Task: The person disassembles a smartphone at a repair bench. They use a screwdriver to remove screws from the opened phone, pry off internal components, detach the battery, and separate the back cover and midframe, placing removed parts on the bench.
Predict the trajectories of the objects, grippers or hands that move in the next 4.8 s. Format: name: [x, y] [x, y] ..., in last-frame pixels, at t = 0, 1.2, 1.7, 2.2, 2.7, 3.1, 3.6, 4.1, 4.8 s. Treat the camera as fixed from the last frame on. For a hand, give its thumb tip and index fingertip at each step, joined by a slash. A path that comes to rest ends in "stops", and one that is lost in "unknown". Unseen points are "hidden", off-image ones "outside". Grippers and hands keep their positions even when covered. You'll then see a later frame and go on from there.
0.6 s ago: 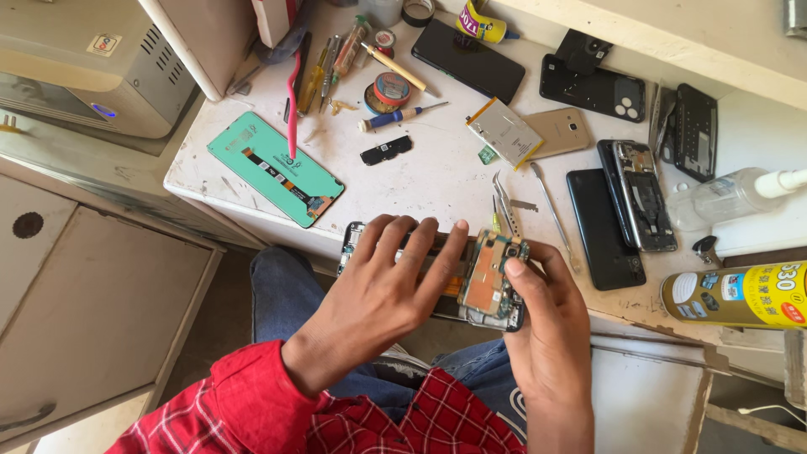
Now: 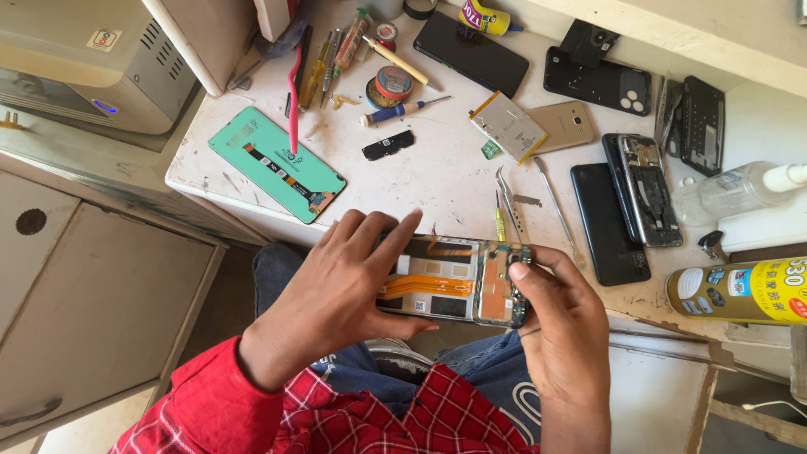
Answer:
phone motherboard with copper shield: [502, 284] [503, 277] [497, 261] [491, 253] [494, 253] [483, 253] [481, 252] [483, 246] [485, 253]
left hand: [431, 333]/[413, 206] [417, 328]/[412, 220] [428, 323]/[411, 229] [430, 319]/[401, 233] [438, 323]/[407, 235] [436, 320]/[406, 236] [438, 315]/[406, 238] [437, 309]/[402, 237] [439, 319]/[407, 240]
right hand: [524, 270]/[517, 253] [474, 283]/[519, 232] [477, 277]/[524, 256] [476, 265]/[515, 238] [484, 267]/[519, 239] [471, 261]/[505, 238] [468, 261]/[499, 237] [468, 263]/[503, 236] [470, 257]/[497, 229]

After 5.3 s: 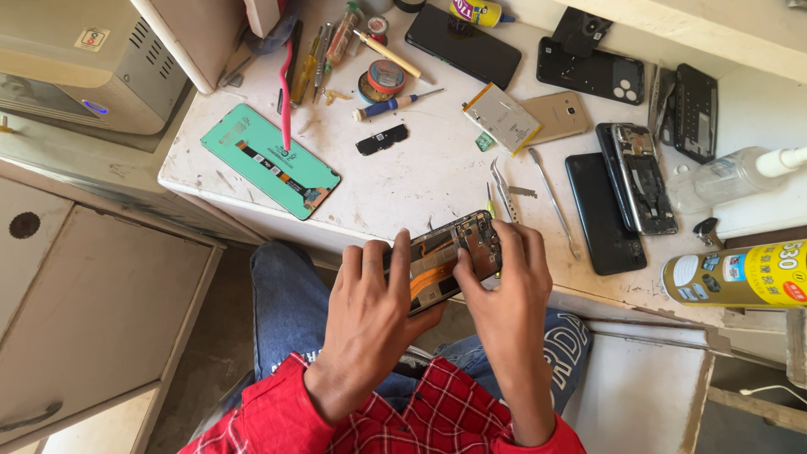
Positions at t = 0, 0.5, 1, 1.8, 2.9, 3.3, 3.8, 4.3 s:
opened smartphone frame with orange flex cable: [424, 270] [420, 269] [423, 268] [423, 266] [425, 260] [434, 262] [426, 297] [433, 296]
phone motherboard with copper shield: [480, 246] [475, 244] [479, 242] [480, 240] [485, 236] [493, 238] [468, 259] [466, 259]
left hand: [434, 315]/[399, 232] [434, 314]/[400, 233] [437, 308]/[398, 232] [438, 309]/[400, 231] [440, 302]/[397, 225] [455, 302]/[405, 236] [439, 266]/[436, 266] [433, 272]/[432, 268]
right hand: [467, 253]/[495, 220] [472, 249]/[493, 217] [470, 247]/[494, 211] [479, 245]/[480, 206] [496, 258]/[502, 216] [510, 266]/[507, 223] [501, 283]/[490, 245] [496, 280]/[487, 255]

